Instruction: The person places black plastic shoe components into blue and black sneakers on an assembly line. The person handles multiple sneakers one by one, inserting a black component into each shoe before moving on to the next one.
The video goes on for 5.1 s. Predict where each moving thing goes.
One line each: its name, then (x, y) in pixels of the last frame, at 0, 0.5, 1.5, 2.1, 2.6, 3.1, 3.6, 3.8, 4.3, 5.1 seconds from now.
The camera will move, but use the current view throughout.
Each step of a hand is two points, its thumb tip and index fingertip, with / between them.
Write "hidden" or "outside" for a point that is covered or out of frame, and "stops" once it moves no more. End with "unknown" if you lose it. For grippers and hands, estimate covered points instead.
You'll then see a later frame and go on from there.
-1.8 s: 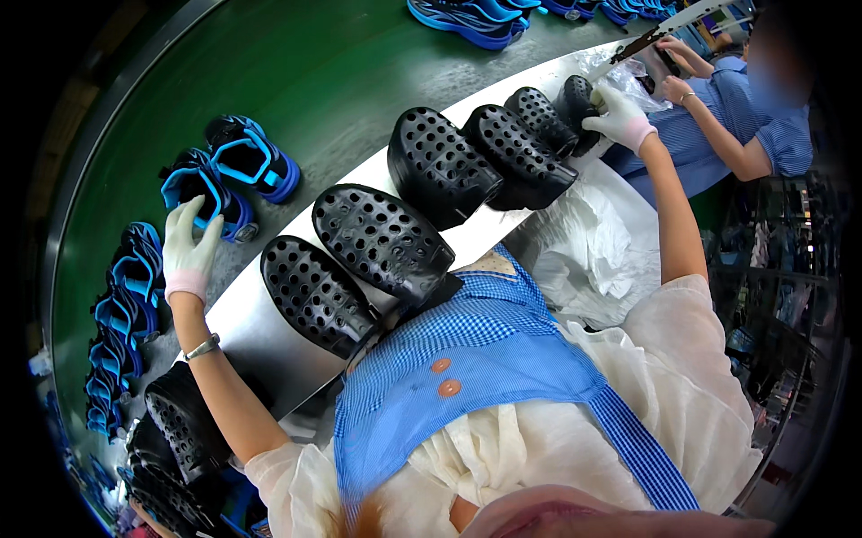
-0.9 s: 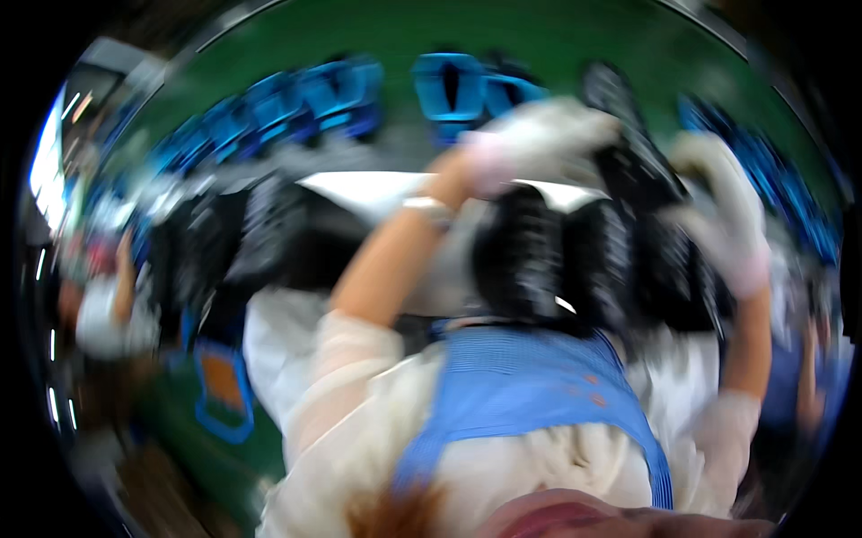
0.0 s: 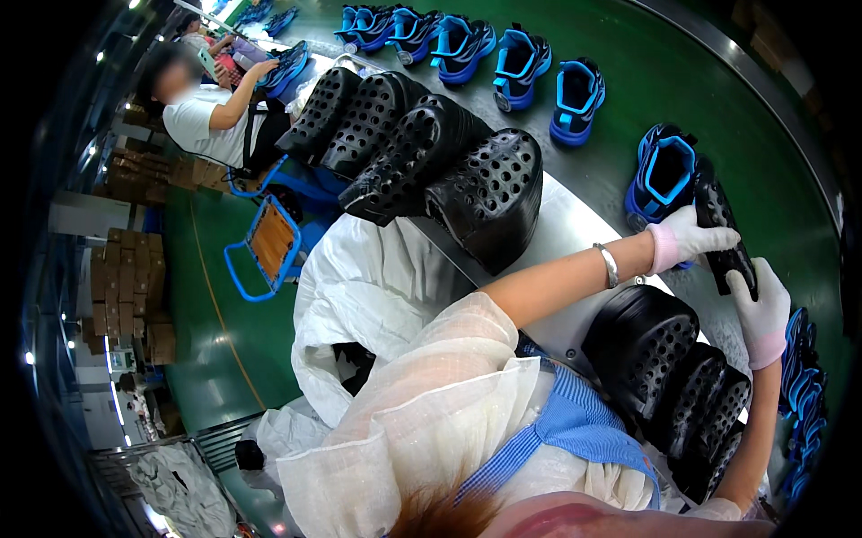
blue and black sneaker: (691, 189) (673, 165) (670, 159) (662, 156) (656, 154) (669, 167) (655, 153) stops
blue and black sneaker: (789, 350) (789, 350) (789, 350) (789, 350) (789, 350) (789, 350) (789, 350) (789, 350) (789, 350) (746, 271)
blue and black sneaker: hidden hidden hidden hidden hidden (808, 353) (808, 353) (808, 353) (808, 353) (786, 300)
black perforated plastic shoe insert: (723, 229) (714, 226) (682, 168) hidden hidden hidden hidden hidden hidden hidden
left hand: (733, 239)/(732, 235) (677, 220)/(679, 216) (678, 223)/(670, 215) (679, 232)/(667, 222) (669, 229)/(658, 222) (679, 217)/(663, 209) (655, 192)/(648, 160) (650, 191)/(639, 157) (642, 189)/(633, 164) (647, 195)/(635, 178)
right hand: (736, 273)/(748, 275) (729, 245)/(743, 259) (677, 180)/(691, 192) (677, 183)/(678, 174) (676, 180)/(672, 168) (744, 238)/(742, 235) (748, 482)/(754, 486) (743, 482)/(752, 480) (784, 427)/(799, 415) (763, 296)/(768, 298)

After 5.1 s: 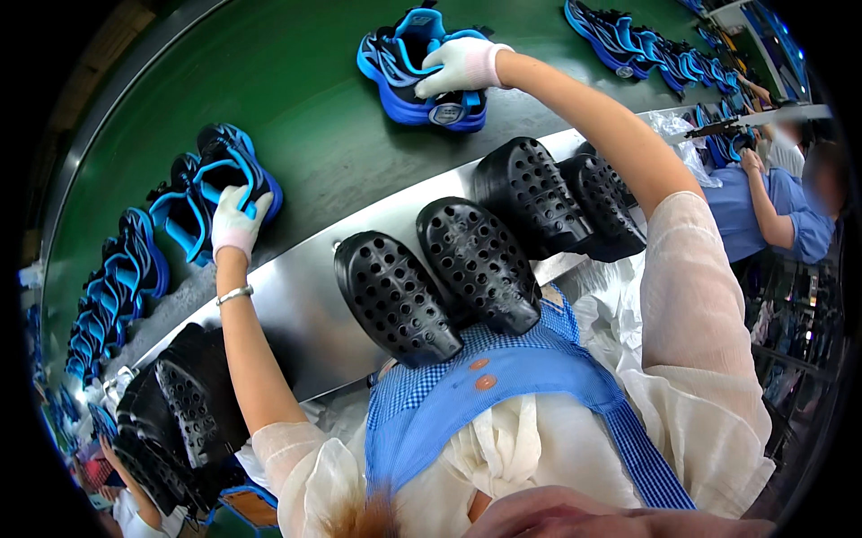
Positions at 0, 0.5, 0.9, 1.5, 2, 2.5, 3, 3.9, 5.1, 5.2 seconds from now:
blue and black sneaker: (240, 169) (237, 171) (231, 175) (206, 186) stops
blue and black sneaker: (411, 85) (354, 97) (354, 97) (354, 97) (354, 97) (354, 97) (329, 93) (326, 97) (326, 106) (324, 106)
blue and black sneaker: (451, 54) (413, 92) stops
black perforated plastic shoe insert: (611, 169) (611, 169) (611, 169) (611, 167) (595, 118) (312, 163) (366, 112) hidden hidden hidden
left hand: (269, 197)/(253, 200) (260, 197)/(242, 189) (240, 204)/(214, 172) (278, 182)/(265, 145) (336, 120)/(333, 89) (256, 128)/(290, 113) (360, 151)/(349, 131) (392, 141)/(375, 141) (363, 141)/(341, 153) (349, 143)/(328, 147)
right hand: (420, 93)/(436, 78) (500, 112)/(498, 95) (653, 203)/(653, 182) (629, 201)/(629, 171) (624, 170)/(633, 117) (345, 190)/(361, 142) (383, 119)/(411, 95) (352, 101)/(347, 96) (677, 146)/(676, 140) (675, 168)/(678, 160)

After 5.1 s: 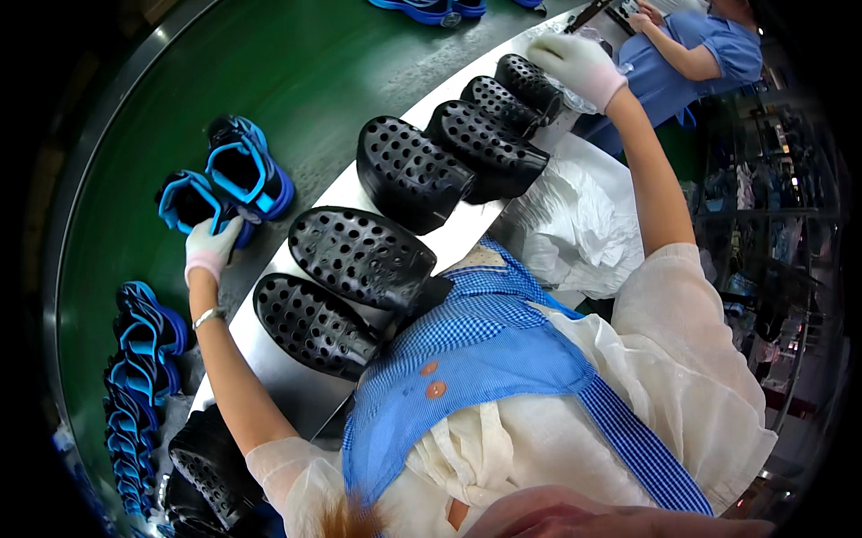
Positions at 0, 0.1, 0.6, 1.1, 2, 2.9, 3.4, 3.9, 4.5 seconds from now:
blue and black sneaker: (199, 206) (198, 205) (174, 239) stops
blue and black sneaker: (249, 167) (249, 167) (249, 167) (249, 167) (225, 176) (221, 170) (212, 172) (222, 178) (231, 183)
blue and black sneaker: (428, 9) (428, 9) (428, 9) (428, 9) (428, 9) (428, 9) (428, 9) (428, 9) (400, 14)
black perforated plastic shoe insert: (528, 82) (528, 82) (548, 80) (267, 153) (200, 227) hidden hidden hidden hidden
left hand: (240, 219)/(230, 237) (230, 226)/(219, 237) (191, 249)/(173, 236) (222, 201)/(228, 158) (268, 219)/(248, 203) (290, 179)/(282, 187) (282, 192)/(274, 191) (282, 200)/(265, 201) (278, 198)/(264, 215)
right hand: (532, 56)/(532, 50) (550, 80)/(553, 70) (547, 107)/(557, 86) (356, 144)/(331, 90) (260, 179)/(276, 151) (237, 171)/(247, 162) (222, 182)/(217, 177) (230, 184)/(233, 178) (439, 18)/(434, 0)

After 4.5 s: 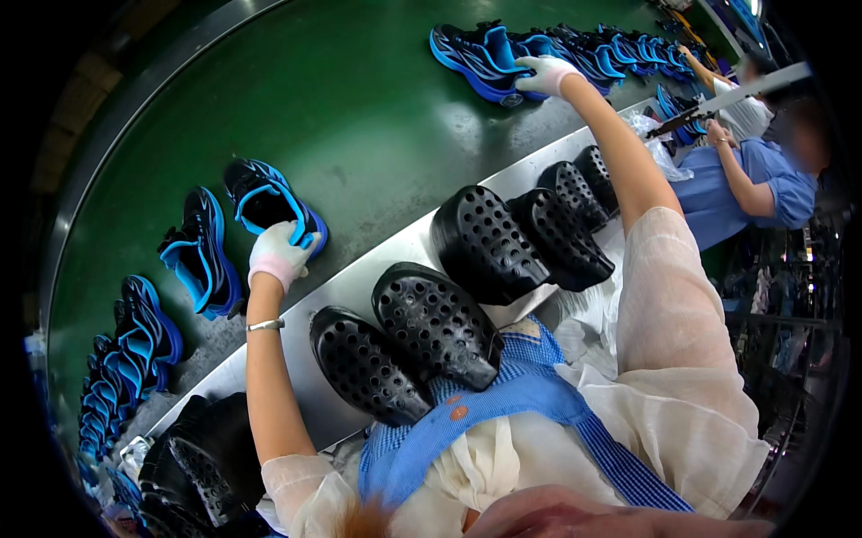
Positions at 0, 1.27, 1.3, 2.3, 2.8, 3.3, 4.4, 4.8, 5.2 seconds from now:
blue and black sneaker: (273, 208) (262, 204) (255, 208) (201, 232) (186, 280) stops
blue and black sneaker: (478, 65) (326, 147) (326, 147) (326, 147) (326, 147) (326, 147) (300, 160) (296, 164) (267, 189)
blue and black sneaker: (519, 51) (381, 120) stops
black perforated plastic shoe insert: (597, 175) (597, 175) (597, 175) (600, 163) (549, 117) (284, 197) (389, 148) (384, 159) (333, 188)
left hand: (318, 235)/(301, 247) (294, 228)/(274, 231) (287, 232)/(267, 230) (247, 250)/(227, 248) (323, 200)/(299, 179) (226, 192)/(240, 176) (330, 206)/(326, 200) (339, 201)/(335, 198) (306, 231)/(300, 213)
right hand: (518, 83)/(516, 59) (595, 142)/(592, 133) (603, 153)/(601, 144) (611, 206)/(602, 182) (593, 163)/(582, 115) (354, 228)/(326, 174) (426, 159)/(450, 146) (415, 167)/(435, 150) (351, 191)/(385, 163)

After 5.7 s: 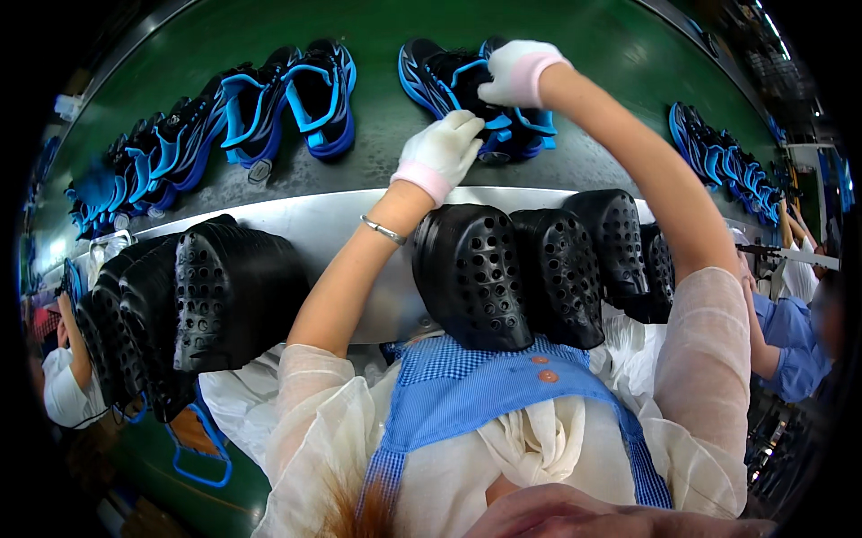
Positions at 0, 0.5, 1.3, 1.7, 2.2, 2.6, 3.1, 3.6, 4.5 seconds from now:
blue and black sneaker: (442, 83) (432, 84) (425, 79) (420, 94) (333, 89) (300, 100) stops
blue and black sneaker: (520, 118) (520, 118) (520, 118) (520, 118) (520, 118) (520, 118) (434, 105) (409, 91) (409, 91)
black perforated plastic shoe insert: hidden hidden hidden hidden (688, 254) (680, 256) (677, 256) (695, 209) (421, 139)
left hand: (479, 141)/(481, 125) (481, 159)/(477, 148) (477, 143)/(473, 131) (465, 142)/(443, 129) (334, 137)/(335, 98) (396, 145)/(404, 111) (413, 133)/(418, 119) (427, 135)/(429, 96) (400, 123)/(424, 117)
right hand: (495, 90)/(512, 86) (447, 83)/(455, 80) (453, 83)/(466, 81) (630, 160)/(631, 153) (727, 252)/(727, 245) (679, 282)/(690, 271) (671, 279)/(687, 268) (690, 255)/(713, 236) (462, 172)/(487, 151)

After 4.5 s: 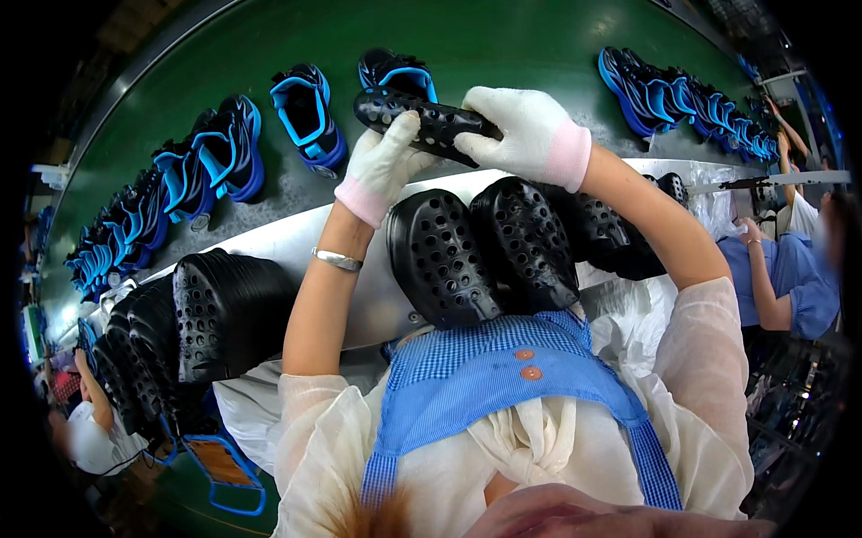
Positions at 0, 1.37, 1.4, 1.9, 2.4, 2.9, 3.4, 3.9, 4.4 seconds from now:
blue and black sneaker: (397, 81) (388, 90) (388, 88) (385, 94) (399, 106) (395, 107) (393, 105) (391, 107) (377, 106)
blue and black sneaker: (630, 91) (630, 91) (630, 91) (630, 91) (630, 91) (618, 101) (541, 84) (498, 102) (518, 111)
blue and black sneaker: (660, 94) (660, 94) (660, 94) (660, 94) (660, 94) (646, 90) (591, 93) (542, 88) (569, 105)
left hand: (408, 111)/(425, 106) (443, 141)/(426, 144) (443, 141)/(427, 144) (417, 156)/(407, 141) (426, 141)/(405, 146) (420, 147)/(401, 149) (422, 142)/(400, 149) (423, 140)/(404, 147) (395, 131)/(372, 116)
right hand: (466, 143)/(483, 126) (409, 101)/(403, 95) (409, 103)/(402, 96) (388, 100)/(387, 96) (624, 76)/(628, 74) (640, 110)/(651, 105) (564, 79)/(579, 81) (525, 106)/(537, 103) (697, 200)/(696, 193)

